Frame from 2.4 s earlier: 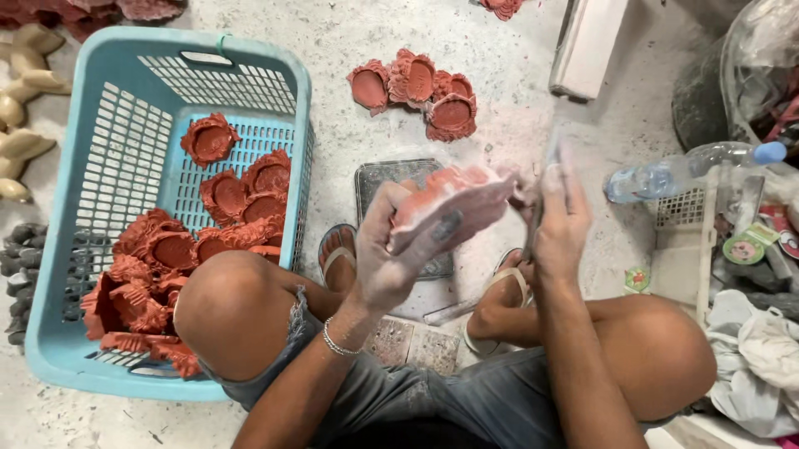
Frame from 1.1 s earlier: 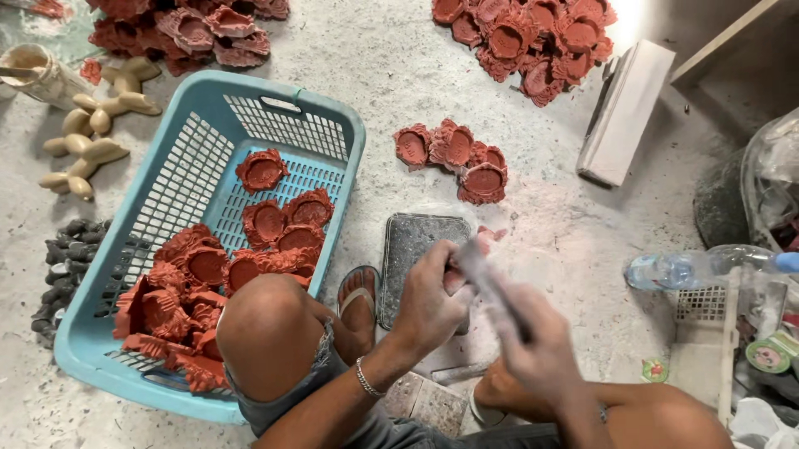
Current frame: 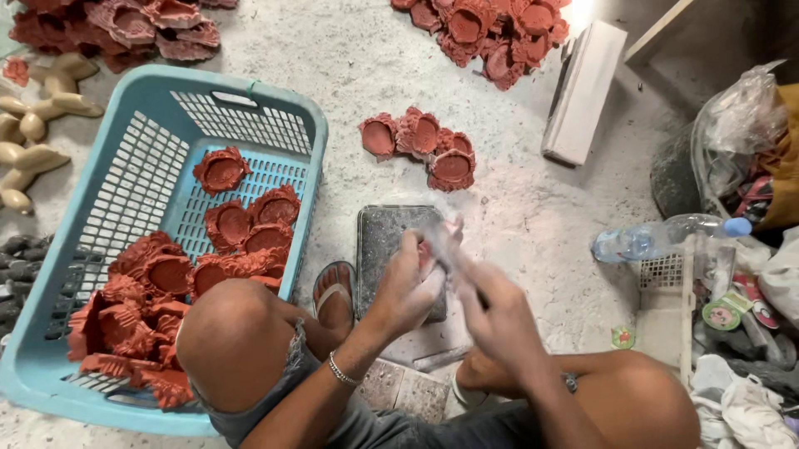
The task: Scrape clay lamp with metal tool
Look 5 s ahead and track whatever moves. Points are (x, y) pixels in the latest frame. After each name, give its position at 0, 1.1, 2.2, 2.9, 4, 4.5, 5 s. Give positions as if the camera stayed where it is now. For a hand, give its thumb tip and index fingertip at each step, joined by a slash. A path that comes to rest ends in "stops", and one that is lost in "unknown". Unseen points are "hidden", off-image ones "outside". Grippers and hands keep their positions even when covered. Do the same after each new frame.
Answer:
dusty red clay lamp: (437, 247) (450, 248) (450, 256) (467, 253) (469, 275) (453, 255) (459, 262)
flat metal scraping tool: (454, 259) (464, 259) (466, 256) (564, 222) (510, 252) (494, 242) (498, 248)
left hand: (438, 275)/(436, 251) (445, 282)/(450, 257) (443, 283)/(448, 253) (455, 287)/(455, 256) (464, 299)/(468, 271) (452, 281)/(453, 258) (459, 295)/(461, 264)
right hand: (462, 275)/(451, 242) (469, 286)/(457, 251) (470, 278)/(460, 247) (554, 246)/(560, 209) (512, 261)/(522, 233) (491, 248)/(502, 226) (495, 249)/(508, 231)

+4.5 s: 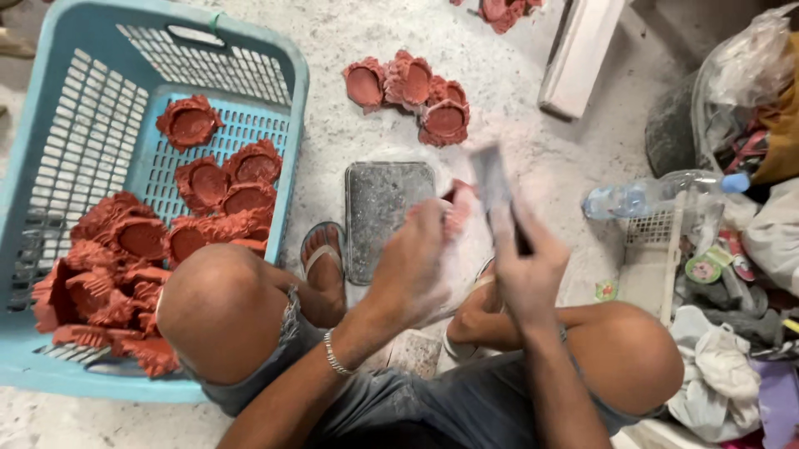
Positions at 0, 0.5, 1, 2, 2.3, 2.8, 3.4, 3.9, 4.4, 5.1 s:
dusty red clay lamp: (454, 212) (461, 219) (459, 227) (462, 213) (481, 223) (490, 214) (434, 191) (438, 201) (440, 199) (439, 186)
flat metal scraping tool: (499, 197) (503, 204) (498, 206) (520, 180) (593, 175) (583, 196) (457, 197) (448, 192) (445, 187) (509, 230)
left hand: (453, 240)/(455, 216) (461, 255)/(463, 222) (455, 252)/(453, 231) (448, 249)/(456, 216) (463, 262)/(459, 234) (482, 238)/(468, 222) (443, 204)/(422, 187) (447, 212)/(431, 191) (448, 207)/(428, 185) (435, 209)/(418, 197)
right hand: (496, 204)/(508, 180) (500, 205)/(514, 185) (499, 204)/(510, 186) (522, 213)/(533, 167) (536, 207)/(532, 167) (515, 210)/(526, 178) (472, 240)/(469, 190) (468, 234)/(450, 191) (461, 229)/(443, 183) (527, 271)/(511, 222)

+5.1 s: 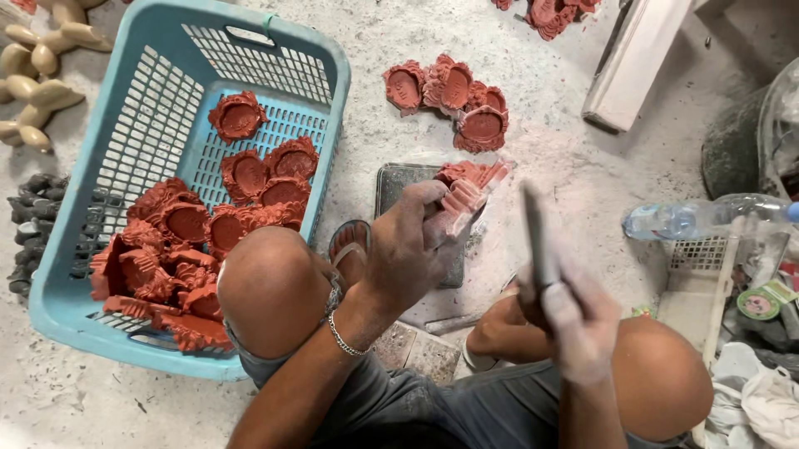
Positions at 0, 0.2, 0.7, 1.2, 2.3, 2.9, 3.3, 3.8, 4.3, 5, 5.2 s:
dusty red clay lamp: (469, 193) (467, 191) (456, 187) (427, 185) (440, 190) (454, 206) (436, 187) (462, 210) (458, 227) (464, 239) (464, 243)
flat metal scraping tool: (538, 243) (481, 250) (469, 229) (543, 210) (550, 231) (495, 227) (541, 203) (499, 171) (565, 190) (527, 219) (531, 222)
left hand: (464, 216)/(447, 202) (463, 225)/(453, 208) (461, 215)/(453, 195) (428, 196)/(408, 176) (448, 208)/(417, 186) (465, 229)/(450, 205) (437, 208)/(413, 185) (463, 230)/(450, 209) (455, 214)/(439, 194) (442, 206)/(444, 208) (446, 210)/(443, 205)
right hand: (553, 288)/(541, 236) (495, 284)/(492, 241) (482, 258)/(477, 212) (549, 250)/(555, 208) (529, 271)/(566, 213) (503, 249)/(493, 210) (540, 257)/(544, 215) (498, 249)/(493, 209) (571, 212)/(572, 169) (510, 269)/(507, 258) (509, 275)/(509, 270)

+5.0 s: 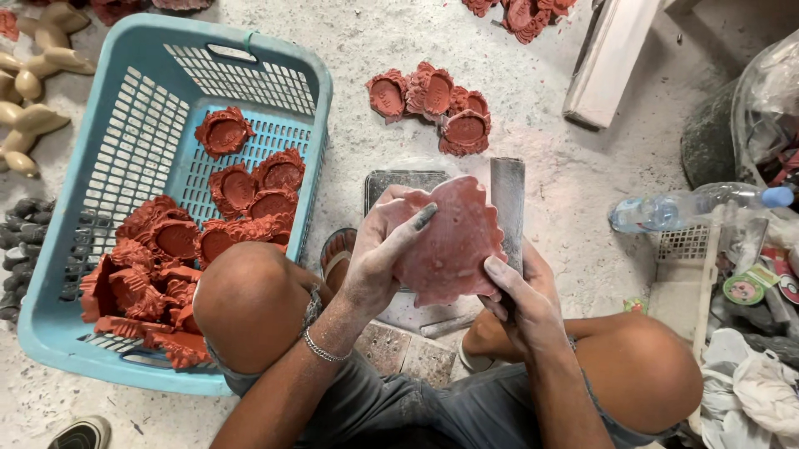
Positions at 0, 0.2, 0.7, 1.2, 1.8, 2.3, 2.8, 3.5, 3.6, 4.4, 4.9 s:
dusty red clay lamp: (447, 241) (447, 244) (455, 235) (516, 206) (424, 225) (467, 159) (510, 160) (510, 128) stops
flat metal scraping tool: (507, 218) (511, 222) (519, 214) (590, 207) (544, 206) (508, 170) (518, 163) (527, 156) (524, 154) (596, 156) (636, 209)
left hand: (421, 209)/(424, 212) (426, 213)/(424, 209) (452, 218)/(416, 157) (500, 292)/(498, 267) (394, 201)/(405, 205) (346, 179)/(333, 151) (367, 186)/(373, 162) (412, 179)/(420, 165) (410, 177)/(419, 165) (295, 210)/(268, 194) (272, 212)/(259, 195)
right hand: (493, 268)/(491, 258) (493, 274)/(493, 270) (494, 263)/(494, 265) (541, 230)/(545, 232) (498, 231)/(512, 223) (475, 174)/(484, 183) (511, 175)/(511, 180) (513, 151)/(515, 157) (516, 150)/(514, 158) (603, 175)/(603, 177) (642, 231)/(630, 221)

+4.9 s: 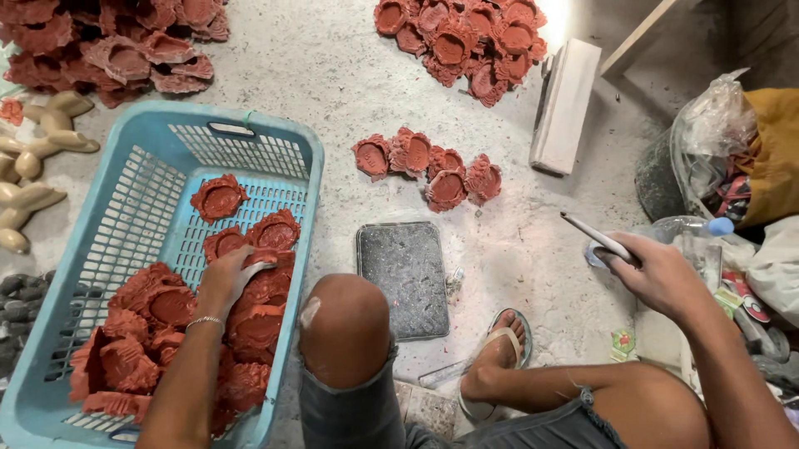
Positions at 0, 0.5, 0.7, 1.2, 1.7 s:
flat metal scraping tool: (599, 238) (595, 230) (575, 202) (492, 250) hidden
red clay lamp: (265, 269) (230, 234) (266, 196) (431, 219) (411, 222)
left hand: (268, 266)/(255, 250) (228, 225)/(214, 241) (233, 187)/(226, 185) (401, 194)/(391, 183) (378, 206)/(383, 198)
right hand: (606, 257)/(596, 249) (594, 251)/(587, 250) (560, 231)/(553, 235) (474, 244)/(475, 249) (446, 277)/(448, 281)

